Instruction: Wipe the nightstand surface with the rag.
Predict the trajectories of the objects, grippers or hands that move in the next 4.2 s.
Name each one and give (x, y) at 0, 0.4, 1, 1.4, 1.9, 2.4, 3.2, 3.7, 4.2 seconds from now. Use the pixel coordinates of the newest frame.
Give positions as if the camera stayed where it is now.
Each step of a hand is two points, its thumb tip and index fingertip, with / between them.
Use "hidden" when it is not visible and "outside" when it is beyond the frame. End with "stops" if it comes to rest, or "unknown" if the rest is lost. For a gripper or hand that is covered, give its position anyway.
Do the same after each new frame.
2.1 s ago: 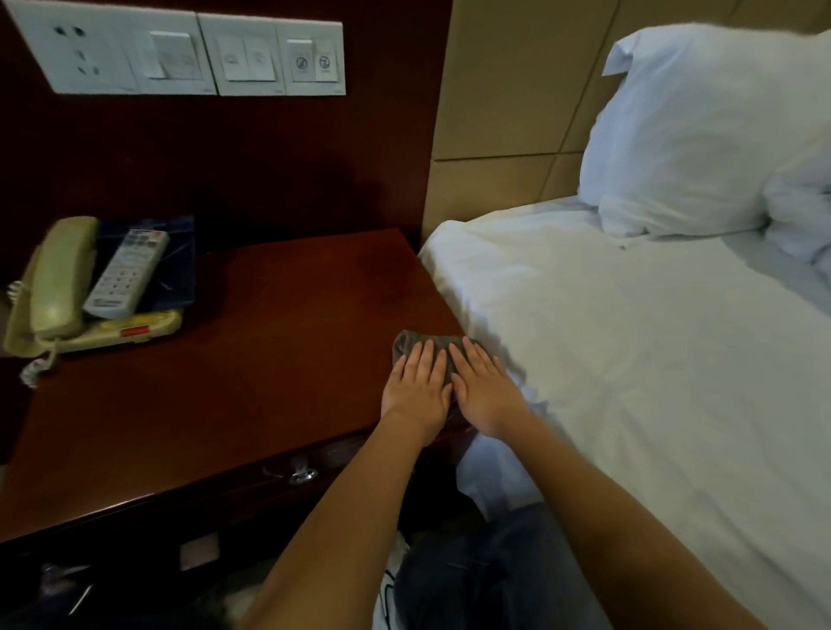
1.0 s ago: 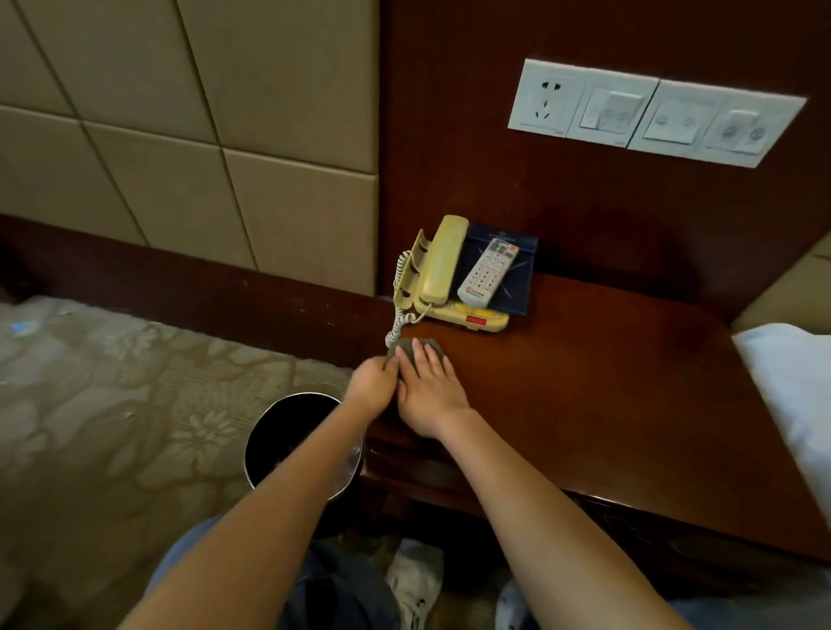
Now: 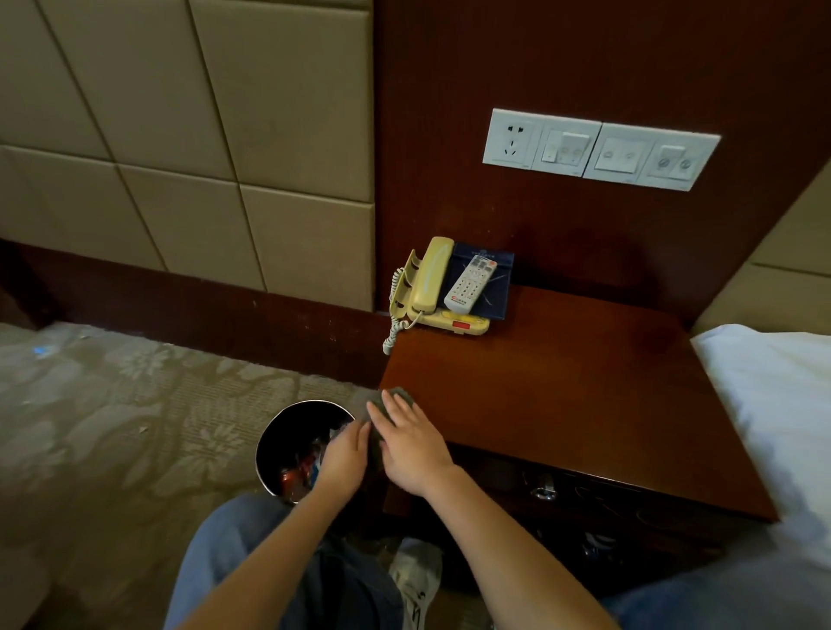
gray cleaning rag: (382, 416) (395, 439) (539, 481) (462, 473) (485, 478) (502, 492) (456, 436) (677, 490) (688, 499)
left hand: (369, 423)/(375, 414) (381, 428)/(417, 396) (530, 477)/(556, 437) (432, 455)/(488, 439) (456, 467)/(500, 442) (468, 473)/(530, 468) (451, 472)/(480, 417) (697, 514)/(736, 481) (686, 544)/(775, 553)
right hand: (381, 436)/(368, 395) (445, 421)/(431, 392) (547, 399)/(538, 373) (543, 409)/(535, 382) (575, 397)/(568, 371) (593, 405)/(584, 376) (612, 405)/(606, 375) (753, 440)/(743, 412) (775, 443)/(762, 411)

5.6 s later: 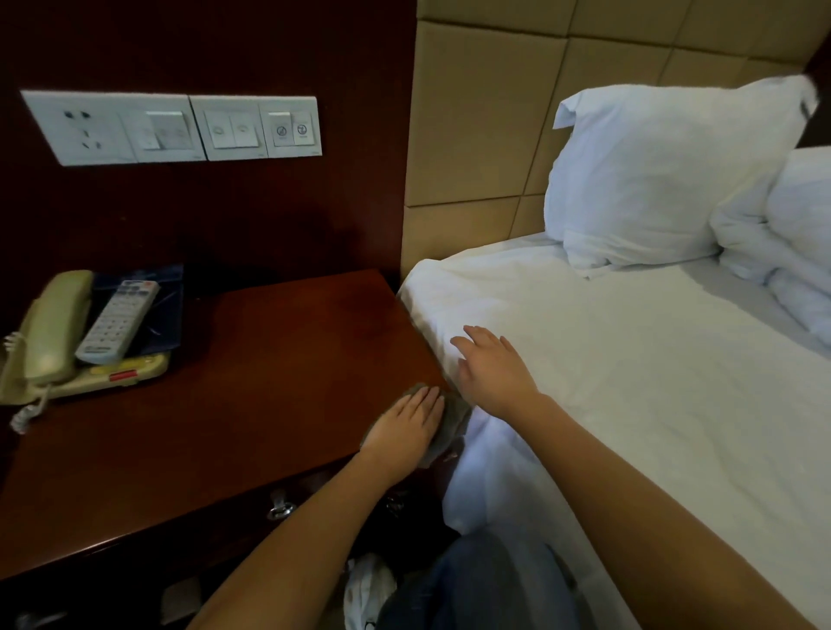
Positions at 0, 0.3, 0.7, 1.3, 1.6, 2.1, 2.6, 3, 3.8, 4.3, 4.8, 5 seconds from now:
gray cleaning rag: (431, 425) (345, 449) (310, 470) (363, 380) (334, 363) (311, 371) (189, 446) (91, 456) (177, 454) (380, 378) (364, 308) (319, 300)
left hand: (429, 434)/(441, 386) (353, 458)/(345, 404) (335, 476)/(313, 422) (379, 398)/(379, 342) (333, 346)/(332, 319) (282, 374)/(281, 339) outside outside (169, 414)/(172, 385) (313, 367)/(316, 342) (258, 349)/(255, 346) (256, 348)/(251, 352)
right hand: (460, 356)/(452, 334) (430, 373)/(424, 354) (413, 399)/(414, 410) (371, 373)/(375, 339) (328, 341)/(347, 323) (284, 357)/(308, 335) (125, 443)/(182, 395) (25, 459)/(69, 400) (131, 486)/(131, 421) (350, 370)/(362, 337) (337, 298)/(351, 278) (290, 290)/(305, 271)

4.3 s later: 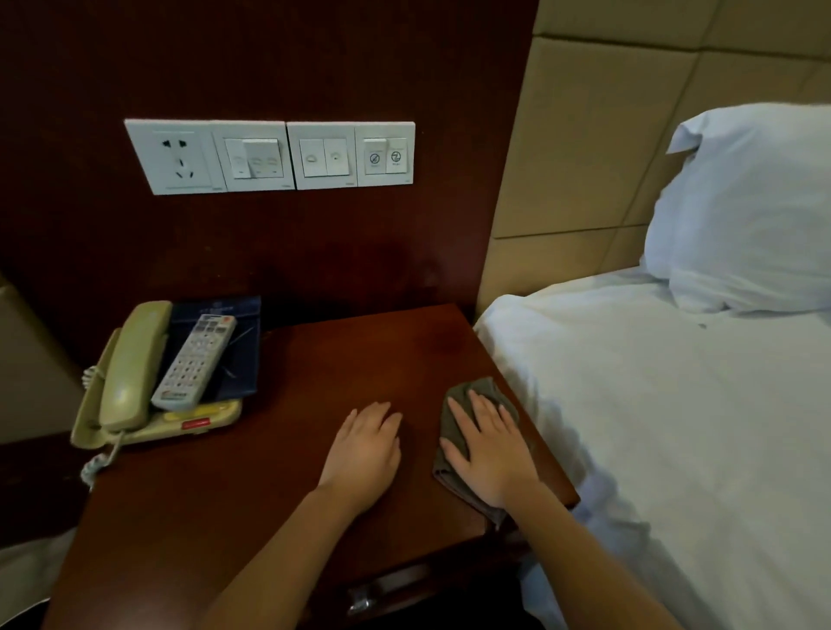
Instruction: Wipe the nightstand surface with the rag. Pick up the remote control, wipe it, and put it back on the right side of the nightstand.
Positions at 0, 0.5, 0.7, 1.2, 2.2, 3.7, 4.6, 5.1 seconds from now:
gray cleaning rag: (476, 446) (444, 350) (394, 337) (298, 358) (325, 500) (167, 235) outside outside
white remote control: (195, 361) (195, 361) (195, 361) (195, 361) (175, 394) (87, 136) outside outside
left hand: (398, 426)/(399, 394) (331, 394)/(330, 391) (330, 393)/(326, 397) (227, 336)/(201, 308) (197, 410)/(184, 444) (132, 321)/outside outside/(103, 115) unknown
right hand: (446, 439)/(449, 389) (415, 338)/(429, 314) (365, 326)/(379, 304) (257, 355)/(259, 328) (278, 518)/(276, 454) (116, 129)/outside unknown

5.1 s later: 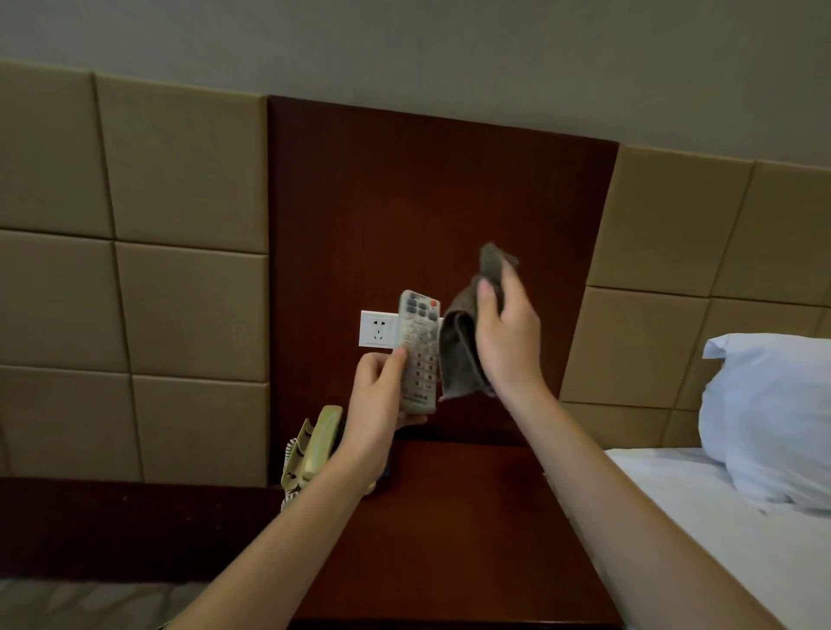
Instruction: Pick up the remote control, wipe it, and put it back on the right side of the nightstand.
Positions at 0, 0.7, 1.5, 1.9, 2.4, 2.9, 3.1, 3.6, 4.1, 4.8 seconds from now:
gray cleaning rag: (469, 331) (406, 370) (464, 264) (380, 390) (394, 368) (430, 305) (377, 417) (397, 328) (407, 293) (396, 317)
white remote control: (418, 352) (407, 338) (418, 334) (379, 338) (390, 352) (408, 349) (386, 340) (384, 325) (416, 355) (393, 351)
left hand: (396, 343)/(407, 354) (385, 347)/(411, 335) (390, 327)/(432, 333) (361, 336)/(382, 321) (369, 335)/(406, 339) (376, 319)/(408, 307) (356, 322)/(385, 321) (392, 331)/(411, 317) (405, 327)/(430, 322) (382, 320)/(372, 298)
right hand: (482, 282)/(491, 253) (407, 377)/(408, 325) (466, 274)/(468, 239) (383, 399)/(372, 357) (375, 341)/(371, 341) (422, 296)/(419, 294) (361, 404)/(355, 388) (394, 324)/(396, 328) (407, 299)/(406, 271) (394, 321)/(385, 306)

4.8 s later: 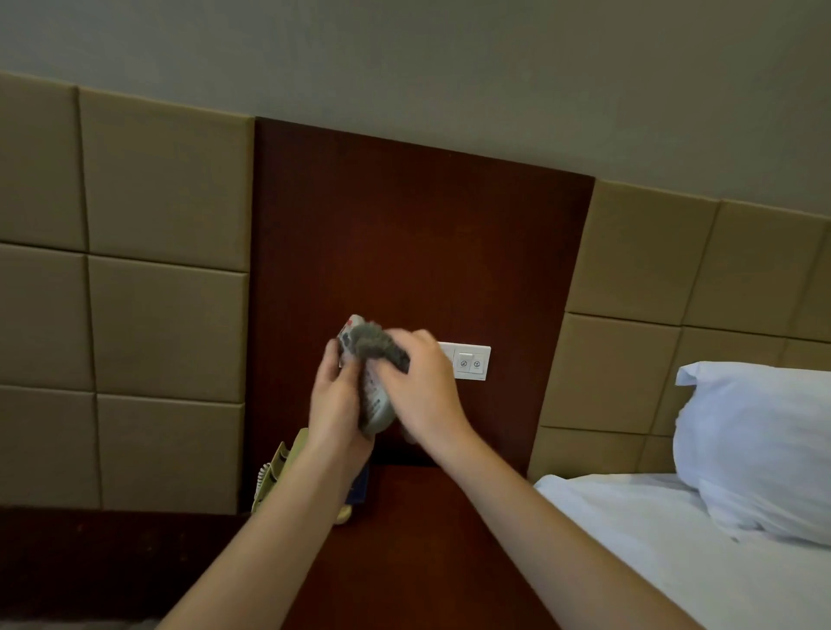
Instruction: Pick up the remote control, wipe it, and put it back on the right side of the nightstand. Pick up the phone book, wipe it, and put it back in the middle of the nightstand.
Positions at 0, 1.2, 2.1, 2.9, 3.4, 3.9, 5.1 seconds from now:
gray cleaning rag: (375, 346) (423, 356) (429, 425) (505, 545) (504, 533) (465, 555) (426, 576)
white remote control: (371, 381) (404, 437) (415, 421) (480, 497) (497, 485) (511, 501) (511, 501)
dark blue phone book: (357, 483) (357, 483) (357, 483) (357, 483) (357, 483) (357, 483) (341, 467)
left hand: (362, 348)/(353, 324) (429, 410)/(420, 390) (407, 376)/(438, 392) (490, 492)/(466, 487) (507, 482)/(479, 466) (488, 459)/(473, 467) (359, 485)/(356, 479)
right hand: (373, 350)/(365, 334) (418, 360)/(416, 333) (429, 411)/(419, 403) (489, 545)/(487, 528) (484, 528)/(480, 514) (429, 563)/(424, 545) (404, 581)/(407, 553)

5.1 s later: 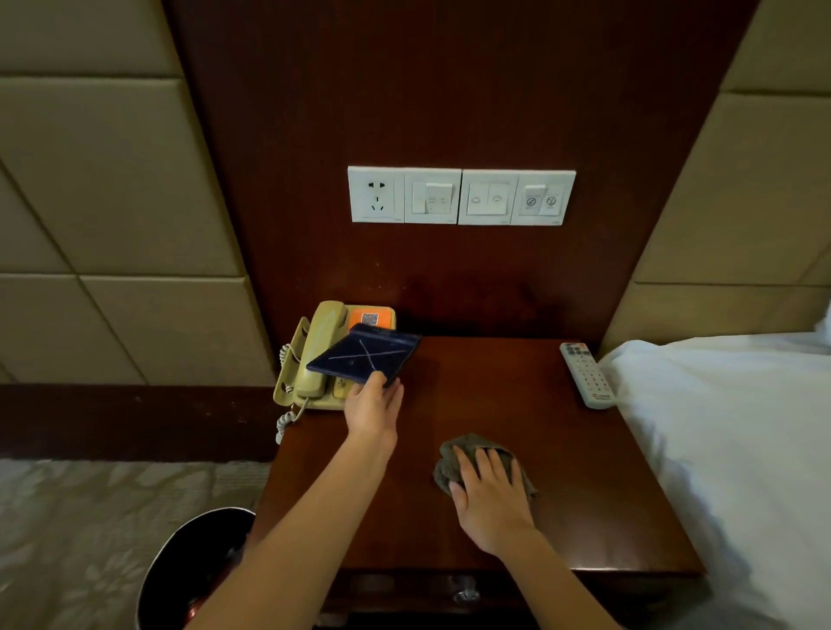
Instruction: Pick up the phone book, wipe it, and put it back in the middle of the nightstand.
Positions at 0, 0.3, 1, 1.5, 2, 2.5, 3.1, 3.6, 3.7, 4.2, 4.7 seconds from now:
gray cleaning rag: (480, 469) (489, 510) (361, 413) (406, 249) (273, 366) (544, 273) (591, 232) (271, 377) (270, 356) (399, 322) (439, 303)
dark blue phone book: (365, 355) (363, 360) (440, 298) (442, 335) (426, 276) (396, 316) (486, 367) (437, 302) (427, 292) (345, 272) (337, 270)
left hand: (391, 376)/(387, 368) (381, 403)/(367, 378) (423, 498)/(422, 418) (432, 516)/(426, 412) (395, 474)/(397, 386) (367, 485)/(361, 377) (405, 558)/(426, 457) (379, 463)/(381, 385) (368, 463)/(374, 383) (317, 426)/(324, 326) (300, 458)/(309, 334)
right hand: (454, 476)/(457, 441) (475, 515)/(469, 491) (385, 454)/(349, 362) (426, 241)/(408, 161) (304, 393)/(234, 307) (543, 293)/(546, 216) (619, 180)/(565, 240) (260, 420)/(224, 321) (277, 389)/(217, 297) (398, 362)/(392, 272) (459, 348)/(434, 271)

